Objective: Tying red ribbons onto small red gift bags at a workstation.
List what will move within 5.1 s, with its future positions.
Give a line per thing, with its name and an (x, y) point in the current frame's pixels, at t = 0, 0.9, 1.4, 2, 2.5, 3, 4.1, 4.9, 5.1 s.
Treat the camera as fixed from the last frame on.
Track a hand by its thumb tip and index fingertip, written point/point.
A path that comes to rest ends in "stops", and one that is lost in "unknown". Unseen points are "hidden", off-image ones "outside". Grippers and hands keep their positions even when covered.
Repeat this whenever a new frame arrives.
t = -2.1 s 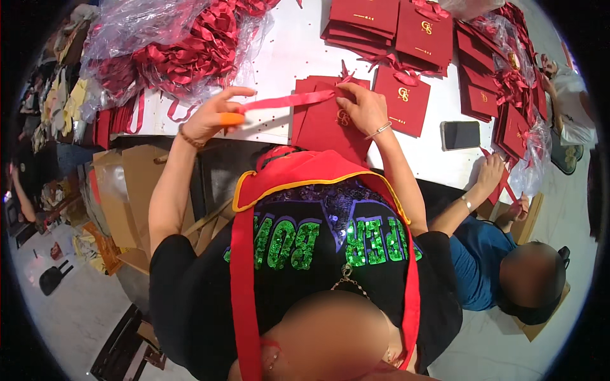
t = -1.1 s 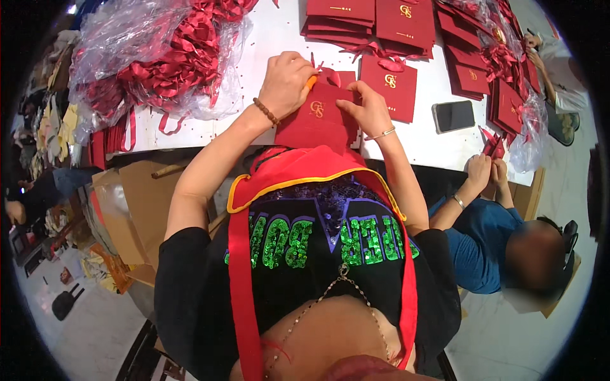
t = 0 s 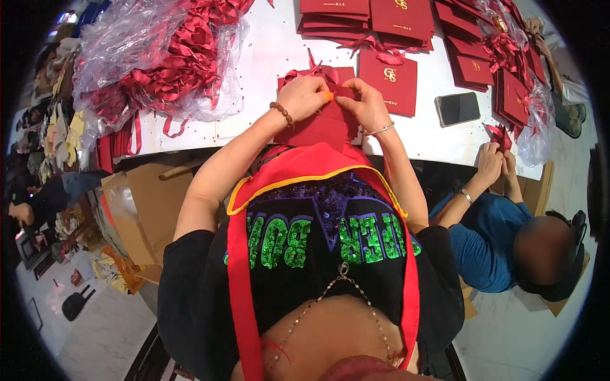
red gift bag with gold logo: (319, 112) (320, 113) (321, 116) (321, 115) (326, 122) (310, 113) (311, 111) (301, 113) (298, 113)
orange-handled hook tool: (327, 96) (329, 95) (326, 95) (327, 95) (334, 98) (323, 85) (305, 114) (330, 64) (325, 58)
red satin ribbon: (310, 74) (309, 73) (309, 74) (310, 74) (303, 77) (322, 76) (317, 97) (297, 118) (295, 115)
left hand: (329, 96)/(324, 98) (330, 92)/(324, 91) (329, 92)/(327, 86) (329, 92)/(328, 88) (334, 94)/(339, 77) (328, 88)/(324, 83) (304, 114)/(297, 108) (330, 60)/(330, 63) (328, 58)/(318, 68)
right hand: (338, 99)/(344, 89) (340, 99)/(344, 88) (341, 98)/(344, 88) (339, 99)/(344, 89) (340, 99)/(344, 89) (339, 102)/(337, 91) (338, 101)/(340, 89) (331, 104)/(329, 93) (319, 109)/(328, 76)

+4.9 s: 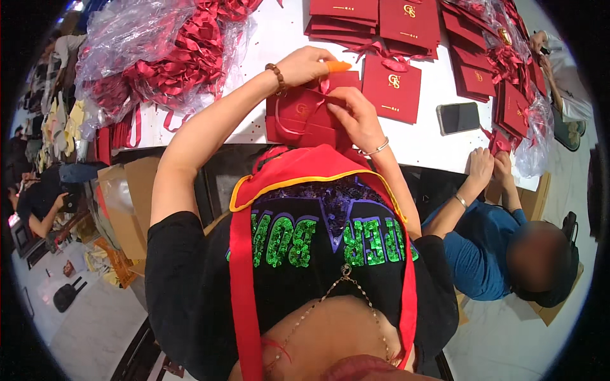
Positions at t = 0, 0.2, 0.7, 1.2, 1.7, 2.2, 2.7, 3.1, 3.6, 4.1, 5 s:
red gift bag with gold logo: (305, 114) (303, 113) (342, 100) (395, 82) (418, 81) (397, 84) stops
orange-handled hook tool: (336, 67) (331, 61) outside (276, 55) (304, 61) (356, 80) (251, 60) (238, 61) (252, 76) (267, 94) (298, 95)
red satin ribbon: (300, 119) (299, 115) (353, 70) (404, 58) (426, 51) (415, 54) (403, 57) stops
red satin ribbon: hidden hidden hidden hidden hidden hidden hidden hidden (228, 56) (280, 65) (280, 65)
left hand: (336, 63)/(336, 67) (334, 61)/(324, 70) (280, 3)/(289, 5) (284, 53)/(285, 55) (310, 59)/(314, 57) (356, 79)/(361, 76) (255, 58)/(256, 53) (240, 59)/(232, 54) (223, 59)/(223, 58) (269, 91)/(267, 88) (302, 91)/(306, 89)
right hand: (335, 106)/(334, 95) (323, 111)/(334, 79) (366, 96)/(392, 65) (413, 77)/(430, 60) (442, 73)/(446, 59) (388, 60)/(400, 44) (330, 77)/(340, 61) (307, 107)/(318, 80) (318, 100)/(333, 83) (316, 101)/(329, 82) (319, 93)/(326, 80)

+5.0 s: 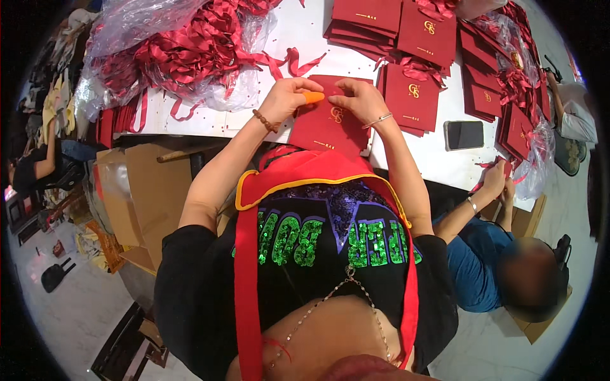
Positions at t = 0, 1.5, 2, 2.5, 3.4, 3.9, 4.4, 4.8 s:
orange-handled hook tool: (313, 97) (311, 91) (318, 95) (317, 91) (314, 84) (315, 59) (228, 114) (199, 80)
red satin ribbon: (297, 65) (297, 64) (298, 65) (298, 65) (293, 95) (304, 89) (278, 97) (265, 77)
left hand: (317, 94)/(321, 92) (316, 89)/(312, 87) (319, 91)/(318, 89) (322, 93)/(320, 91) (312, 87)/(313, 92) (322, 59)/(325, 62) (238, 113)/(244, 99) (197, 79)/(203, 70)
right hand: (332, 98)/(341, 85) (336, 98)/(335, 90) (333, 98)/(332, 89) (333, 99)/(332, 86) (322, 102)/(326, 90) (329, 100)/(330, 86) (335, 97)/(335, 86) (331, 95)/(330, 84)

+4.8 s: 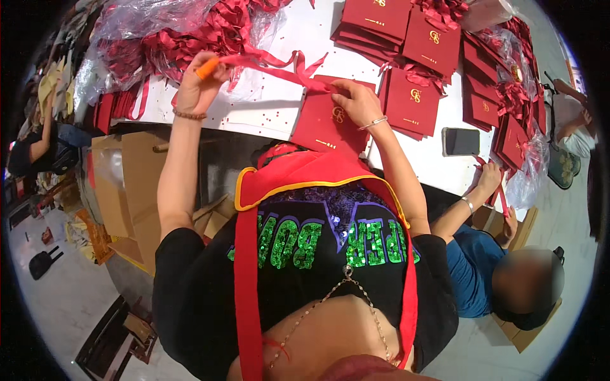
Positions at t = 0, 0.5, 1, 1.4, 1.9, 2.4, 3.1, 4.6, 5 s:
orange-handled hook tool: (207, 68) (316, 86) (338, 99) (340, 104) (343, 104) (345, 105) (346, 112) (346, 104) (351, 106)
red satin ribbon: (272, 71) (303, 96) (302, 89) (328, 110) (307, 89) (310, 88) (309, 87) (310, 85) (315, 83)
left hand: (205, 66)/(212, 58) (318, 86)/(328, 75) (342, 98)/(339, 85) (347, 101)/(353, 89) (343, 104)/(345, 94) (349, 102)/(354, 94) (345, 110)/(351, 97) (344, 103)/(339, 100) (348, 105)/(343, 101)
right hand: (335, 95)/(334, 84) (325, 95)/(333, 84) (353, 109)/(360, 103) (355, 109)/(359, 105) (355, 108)/(359, 105) (354, 109)/(359, 104) stops

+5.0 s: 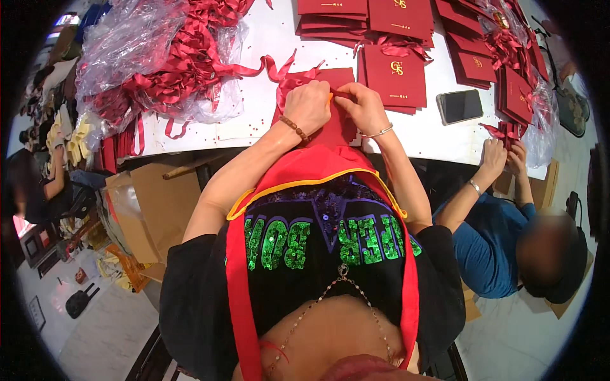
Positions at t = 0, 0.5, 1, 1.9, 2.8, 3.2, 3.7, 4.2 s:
red gift bag with gold logo: (324, 115) (313, 115) (302, 113) (297, 111) (328, 98) (325, 109) (319, 111) (317, 111)
orange-handled hook tool: (331, 96) (322, 99) (318, 88) hidden (299, 70) (267, 75) (263, 79) (287, 86)
red satin ribbon: (288, 84) (287, 101) (287, 119) (297, 102) (323, 62) (326, 77) (319, 78) (308, 70)
red satin ribbon: (264, 63) (264, 63) (264, 63) (264, 63) (264, 63) (274, 82) (232, 76) (241, 78)
left hand: (327, 96)/(322, 94) (324, 95)/(319, 84) (316, 88)/(314, 92) (316, 40)/(310, 44) (305, 65)/(285, 48) (267, 72)/(267, 70) (264, 78)/(259, 75) (290, 82)/(292, 77)
right hand: (338, 98)/(340, 88) (334, 98)/(334, 91) (326, 101)/(325, 92) (319, 111)/(320, 87) (376, 72)/(368, 65) (351, 87)/(357, 88) (334, 82)/(343, 70) (326, 72)/(332, 67)

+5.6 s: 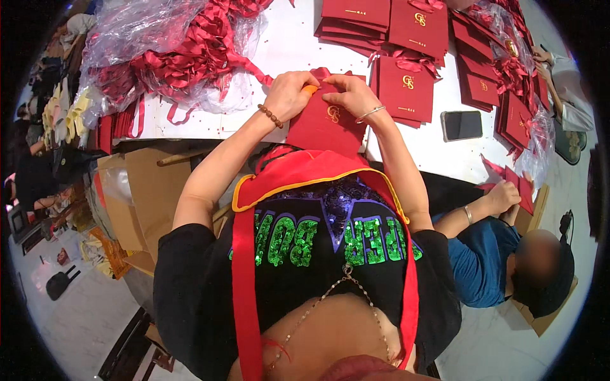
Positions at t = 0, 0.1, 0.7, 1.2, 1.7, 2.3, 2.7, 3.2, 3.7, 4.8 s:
orange-handled hook tool: (310, 89) (307, 88) (311, 92) (312, 92) (311, 90) (310, 88) (309, 87) (314, 91) (319, 96) (299, 74)
red satin ribbon: (259, 74) (258, 75) (262, 74) (262, 77) (267, 75) (268, 72) (272, 69) (279, 73) (277, 68) (304, 95)
left hand: (313, 87)/(314, 83) (311, 86)/(311, 81) (313, 88)/(315, 85) (315, 88)/(316, 85) (317, 91)/(317, 90) (319, 94)/(319, 91) (315, 84)/(314, 80) (325, 93)/(325, 90) (319, 90)/(319, 78) (304, 72)/(307, 60)

